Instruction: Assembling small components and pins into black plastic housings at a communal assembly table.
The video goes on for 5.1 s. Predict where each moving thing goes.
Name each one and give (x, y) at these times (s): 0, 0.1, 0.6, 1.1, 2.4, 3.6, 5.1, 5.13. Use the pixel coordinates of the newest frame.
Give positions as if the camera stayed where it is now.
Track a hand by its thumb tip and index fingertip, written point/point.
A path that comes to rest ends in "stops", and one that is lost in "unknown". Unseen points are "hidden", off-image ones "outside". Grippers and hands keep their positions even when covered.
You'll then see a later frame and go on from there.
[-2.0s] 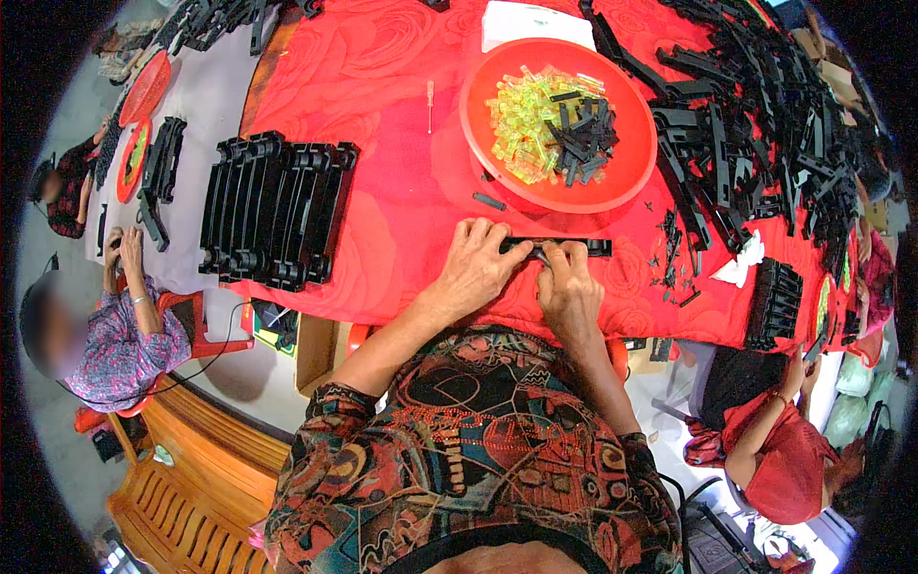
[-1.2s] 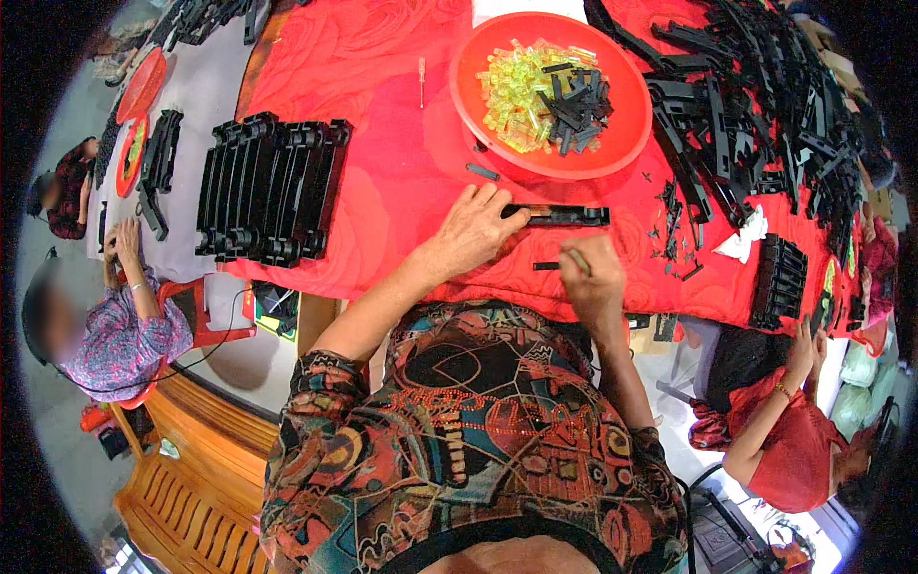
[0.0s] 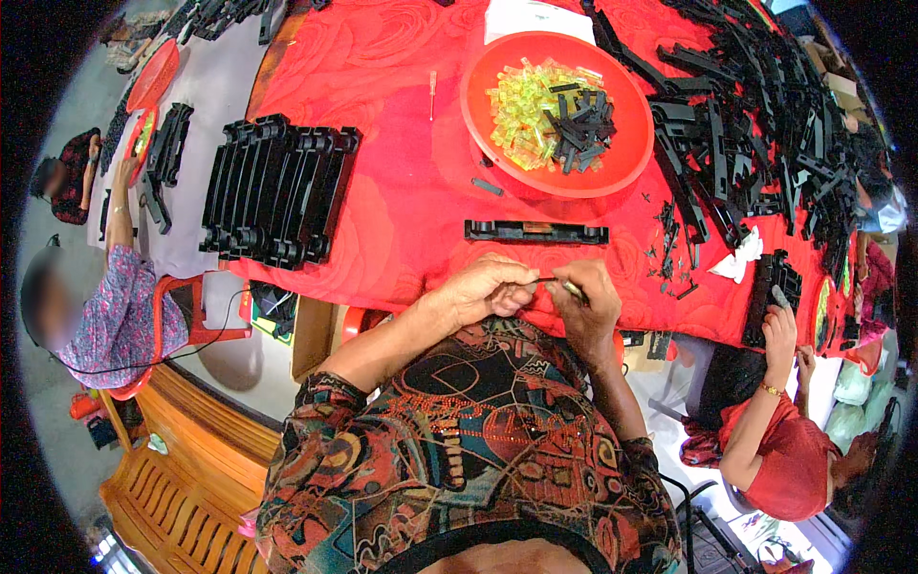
small flat black plastic strip: (538, 280) (530, 274) (530, 228) (532, 227) (534, 229) (534, 231) (544, 229) (544, 230)
slim metal hand tool: (572, 288) (574, 278) (578, 235) (566, 235) (560, 231) (552, 222) (586, 230) (585, 230)
left hand: (531, 265)/(522, 286) (530, 260)/(526, 286) (499, 242)/(502, 227) (503, 245)/(509, 230) (499, 240)/(521, 230) (502, 246)/(525, 237) (515, 244)/(519, 238) (515, 244)/(519, 238)
right hand: (546, 286)/(557, 274) (549, 273)/(560, 266) (555, 226)/(568, 241) (549, 224)/(564, 233) (552, 230)/(566, 234) (550, 229)/(563, 230) (573, 228)/(581, 230) (572, 227)/(580, 230)

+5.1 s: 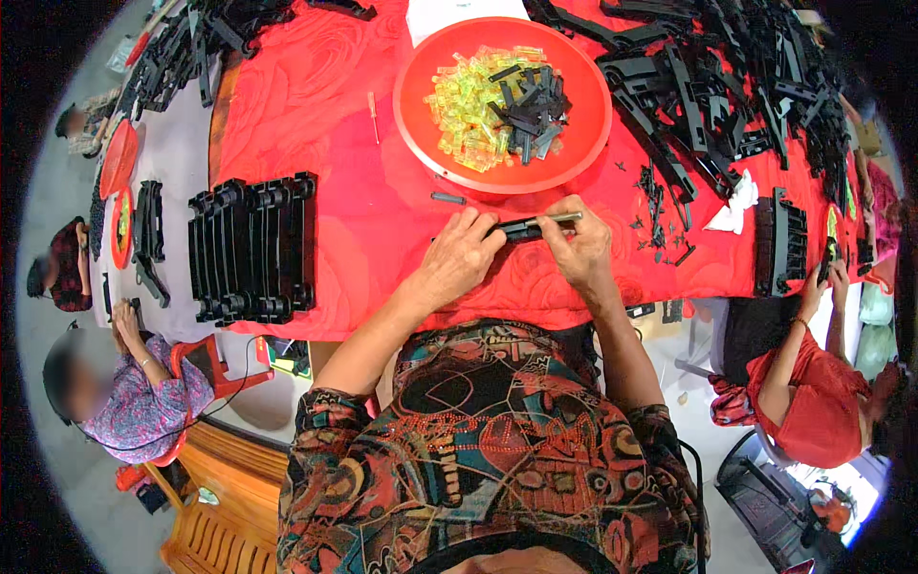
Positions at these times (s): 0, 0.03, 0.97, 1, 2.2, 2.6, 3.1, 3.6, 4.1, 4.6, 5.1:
left hand: (492, 248)/(495, 241) (492, 248)/(495, 241) (490, 246)/(511, 227) (490, 246)/(511, 228) (492, 244)/(509, 233) (493, 246)/(510, 235) (493, 249)/(502, 231) (493, 246)/(513, 215) (494, 245)/(520, 213) (488, 248)/(503, 223) (491, 249)/(508, 227)

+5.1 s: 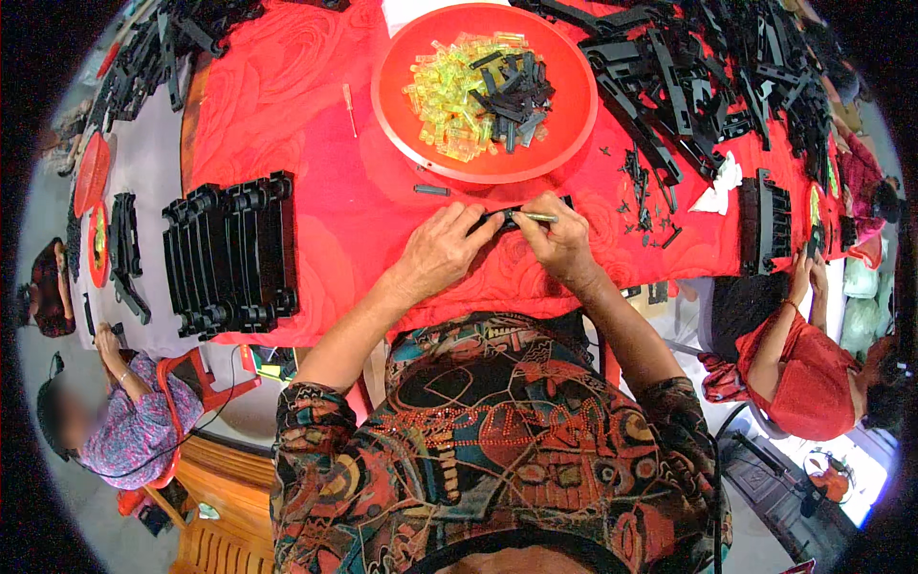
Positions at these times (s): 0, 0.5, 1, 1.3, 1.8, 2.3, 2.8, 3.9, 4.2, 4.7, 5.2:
slim metal hand tool: (538, 218) (535, 205) (516, 210) (518, 216) (554, 210) (555, 209) (504, 206) (504, 206) (555, 213) (529, 217) (520, 219)
right hand: (520, 216)/(528, 216) (544, 198)/(541, 183) (561, 183)/(532, 205) (542, 185)/(523, 208) (625, 177)/(606, 211) (582, 181)/(575, 203) (509, 212)/(528, 204) (511, 208)/(528, 200) (601, 185)/(583, 188) (571, 194)/(552, 195) (550, 208)/(534, 206)

